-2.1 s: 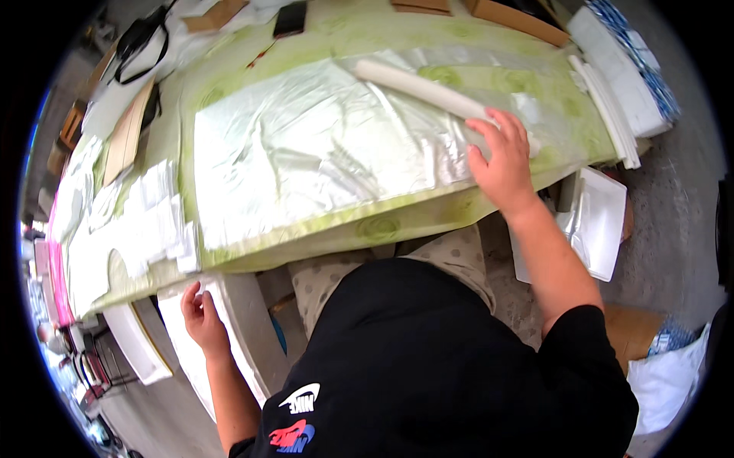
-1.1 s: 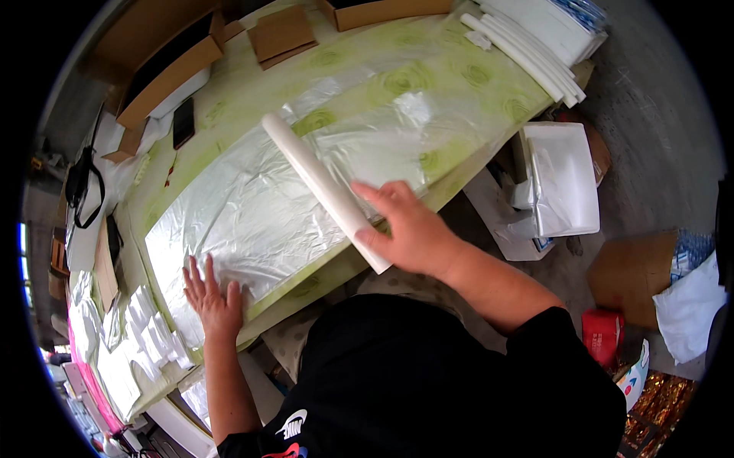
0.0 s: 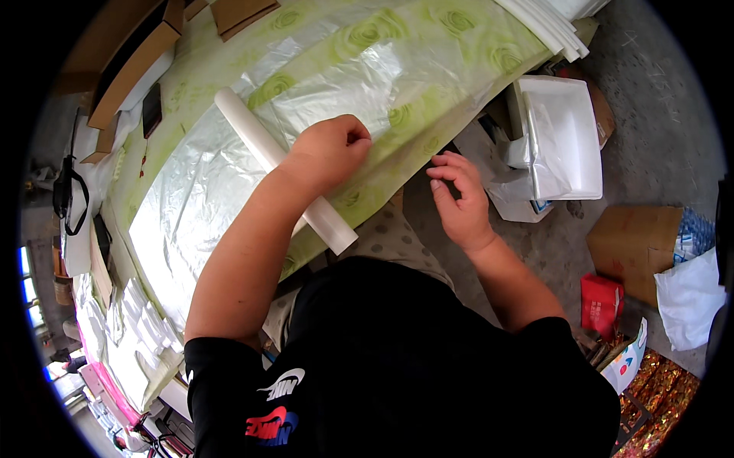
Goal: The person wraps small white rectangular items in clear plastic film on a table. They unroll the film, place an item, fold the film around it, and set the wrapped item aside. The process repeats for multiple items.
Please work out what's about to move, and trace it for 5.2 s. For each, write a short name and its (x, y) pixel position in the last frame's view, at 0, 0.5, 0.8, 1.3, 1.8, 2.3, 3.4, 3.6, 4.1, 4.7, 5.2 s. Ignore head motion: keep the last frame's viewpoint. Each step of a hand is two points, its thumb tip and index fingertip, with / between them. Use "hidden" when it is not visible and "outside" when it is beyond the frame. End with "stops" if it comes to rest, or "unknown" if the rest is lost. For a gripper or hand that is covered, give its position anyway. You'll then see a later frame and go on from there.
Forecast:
white foam tube: (276, 160) (276, 160) (276, 160) (276, 160) (276, 160) (276, 160) (250, 206) (234, 212) (233, 213) (231, 210) (212, 233)
clear plastic bag: (252, 177) (253, 179) (253, 179) (258, 168) (292, 143) (258, 183) (227, 204) (224, 210) (222, 214) (222, 214) (212, 224)
left hand: (365, 146)/(360, 143) (373, 145)/(359, 144) (361, 133)/(349, 125) (360, 140)/(352, 133) (249, 92)/(249, 85) (187, 210)/(163, 192) (256, 195)/(251, 179) (255, 224)/(243, 198) (257, 234)/(242, 208) (254, 230)/(240, 205) (215, 260)/(189, 252)
right hand: (435, 183)/(433, 173) (402, 180)/(399, 167) (388, 151)/(386, 141) (379, 85)/(376, 56) (380, 74)/(375, 36) (390, 67)/(389, 41) (300, 225)/(278, 207) (266, 186)/(247, 164) (382, 1)/outside (254, 124)/(252, 92) (234, 251)/(218, 242)

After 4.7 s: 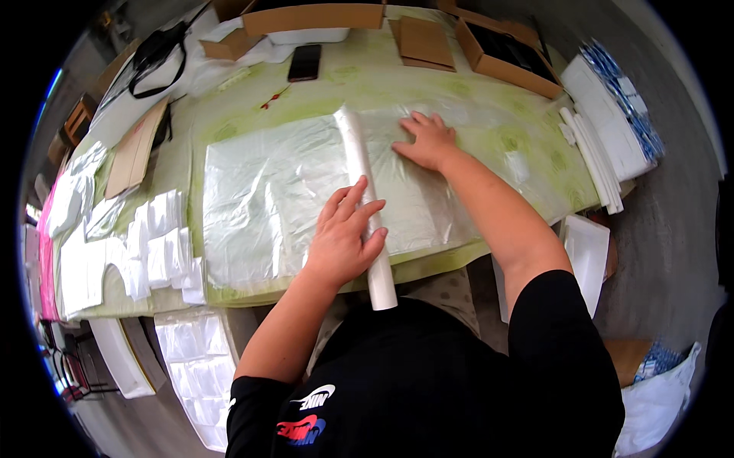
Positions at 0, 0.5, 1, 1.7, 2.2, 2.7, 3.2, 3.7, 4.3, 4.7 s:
white foam tube: (367, 204) (356, 212) (325, 222) (232, 227) (218, 223) (347, 243) (380, 245) (387, 238) (404, 250) (455, 299)
clear plastic bag: (298, 200) (277, 212) (268, 212) (223, 199) (216, 206) (334, 219) (365, 228) (363, 218) stops
left hand: (377, 233)/(378, 205) (344, 236)/(334, 212) (329, 214)/(336, 195) (250, 240)/(231, 204) (222, 214)/(203, 195) (354, 233)/(310, 198) (373, 197)/(371, 176) (312, 142)/(301, 144) (311, 153)/(306, 151) (313, 158)/(307, 146)
right hand: (398, 149)/(404, 122) (351, 240)/(341, 222) (329, 292)/(320, 289) (352, 325)/(345, 324) (365, 310)/(356, 303) (371, 320)/(368, 245) (412, 315)/(402, 258) (425, 315)/(412, 260) (439, 322)/(430, 259) (513, 375)/(502, 338)

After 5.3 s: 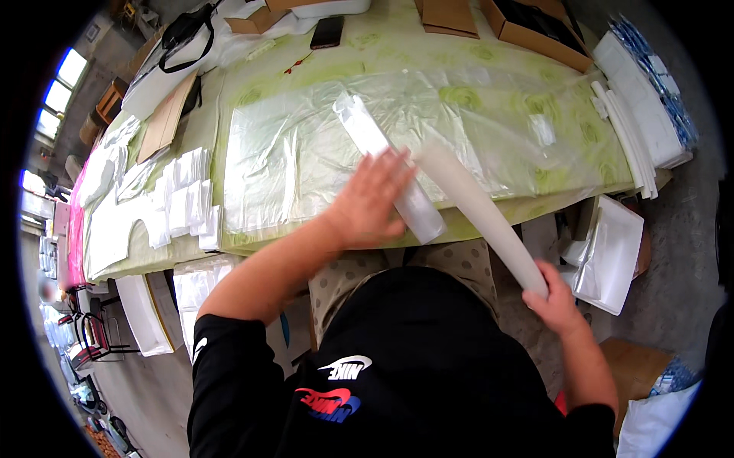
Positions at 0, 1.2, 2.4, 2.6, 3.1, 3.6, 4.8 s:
white foam tube: (486, 215) (464, 111) stops
clear plastic bag: (390, 166) (397, 192) (391, 173) (405, 200) (401, 172) (405, 170) (374, 252)
left hand: (398, 214)/(408, 171) (382, 227)/(404, 200) (401, 220)/(398, 175) (379, 231)/(405, 205) (384, 192)/(378, 157) (403, 197)/(403, 161) (366, 260)/(365, 252)
right hand: (524, 298)/(530, 263) (443, 231)/(422, 199) (413, 202)/(413, 176) (434, 240)/(430, 214) (418, 190)/(424, 188) (421, 187)/(423, 169) (379, 235)/(375, 222)

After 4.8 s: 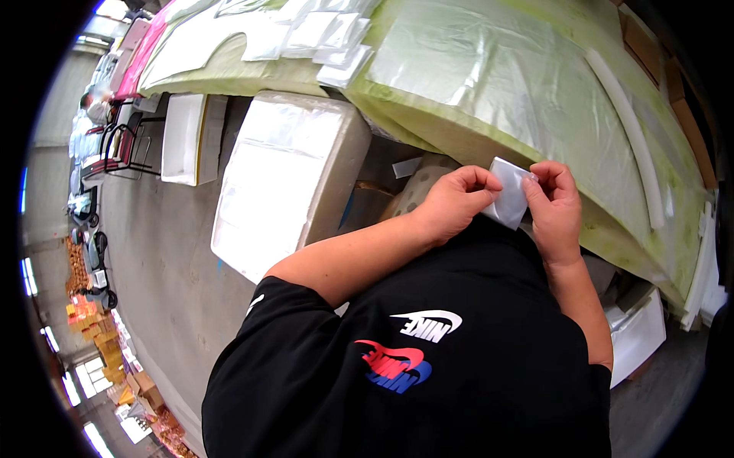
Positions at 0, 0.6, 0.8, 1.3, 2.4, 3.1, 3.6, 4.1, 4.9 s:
white foam tube: (633, 133) (633, 133) (633, 133) (630, 137) (619, 162) (619, 162) (619, 162) (619, 162) (606, 146)
clear plastic bag: (508, 192) (303, 133) (302, 129) hidden hidden hidden hidden hidden hidden
clear plastic bag: hidden hidden hidden (563, 113) (543, 114) (549, 112) (582, 122) (533, 91) (513, 84)
left hand: (494, 195)/(497, 186) (303, 130)/(304, 117) (305, 129)/(304, 115) (422, 96)/(434, 78) (625, 213)/(625, 197) (640, 193)/(634, 183) (590, 59)/(582, 48) (487, 41)/(503, 20) (576, 143)/(600, 130)
right hand: (526, 181)/(530, 167) (510, 194)/(509, 181) (518, 198)/(519, 190) (636, 210)/(648, 185) (622, 253)/(626, 244) (663, 197)/(685, 180) (648, 216)/(668, 210) (647, 225)/(660, 217) (580, 198)/(593, 172)

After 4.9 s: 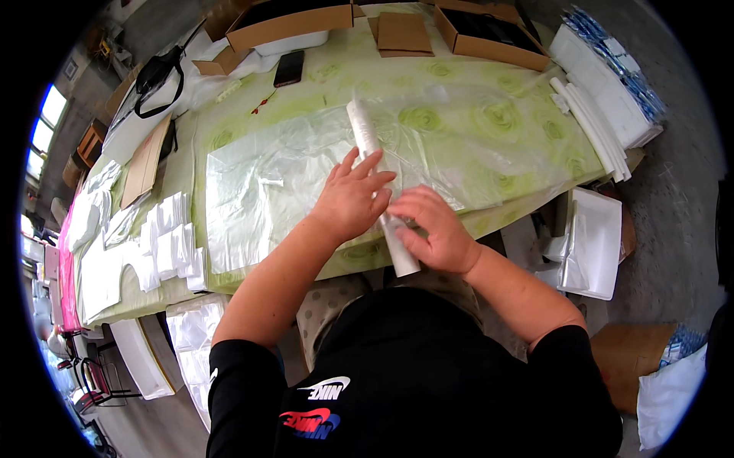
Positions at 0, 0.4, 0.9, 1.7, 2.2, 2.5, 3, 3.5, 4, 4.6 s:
white foam tube: (380, 187) (323, 197) (305, 204) (222, 230) (211, 229) (292, 235) (348, 232) (359, 232) (361, 211) (417, 249)
clear plastic bag: (310, 189) (279, 198) (267, 197) (226, 198) (213, 203) (278, 186) (340, 206) (344, 205) (352, 201) (365, 198)
left hand: (376, 193)/(387, 163) (339, 222)/(333, 189) (309, 220)/(295, 197) (245, 239)/(230, 206) (221, 216)/(201, 199) (284, 195)/(277, 184) (359, 193)/(357, 183) (372, 184)/(360, 179) (303, 137)/(294, 129) (309, 145)/(301, 143)
right hand: (401, 236)/(393, 210) (380, 174)/(380, 143) (318, 218)/(307, 191) (348, 299)/(338, 294) (355, 296)/(347, 290) (341, 301)/(331, 233) (374, 287)/(366, 221) (384, 285)/(371, 228) (400, 290)/(391, 237) (478, 333)/(469, 272)

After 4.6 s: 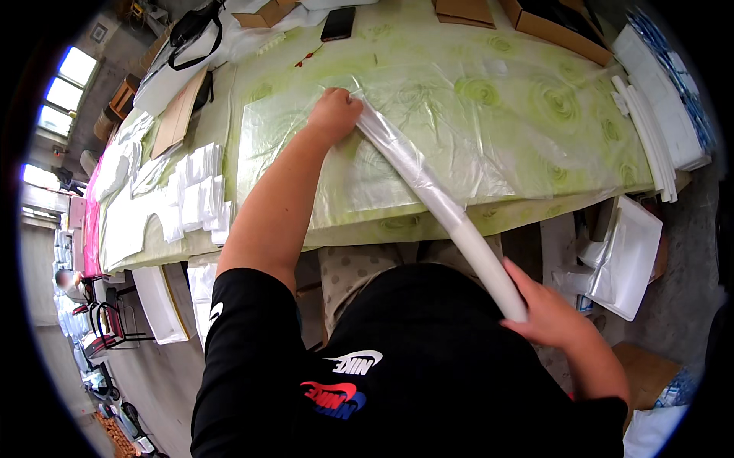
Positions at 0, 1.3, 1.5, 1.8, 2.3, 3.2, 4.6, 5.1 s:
white foam tube: (462, 231) (467, 99) (496, 65) stops
clear plastic bag: (411, 164) (396, 177) (398, 180) (392, 159) (387, 149) (409, 188) (397, 241) (270, 220)
left hand: (357, 102)/(348, 100) (389, 222)/(413, 196) (385, 220)/(404, 192) (391, 210)/(395, 181) (398, 186)/(379, 135) (388, 205)/(400, 191) (387, 226)/(395, 222) (254, 206)/(257, 206)
right hand: (503, 328)/(507, 262) (490, 152)/(490, 115) (452, 220)/(434, 188) (417, 197)/(413, 188) (399, 149)/(408, 150) (427, 219)/(423, 197) (409, 237)/(400, 205) (418, 225)/(414, 214)

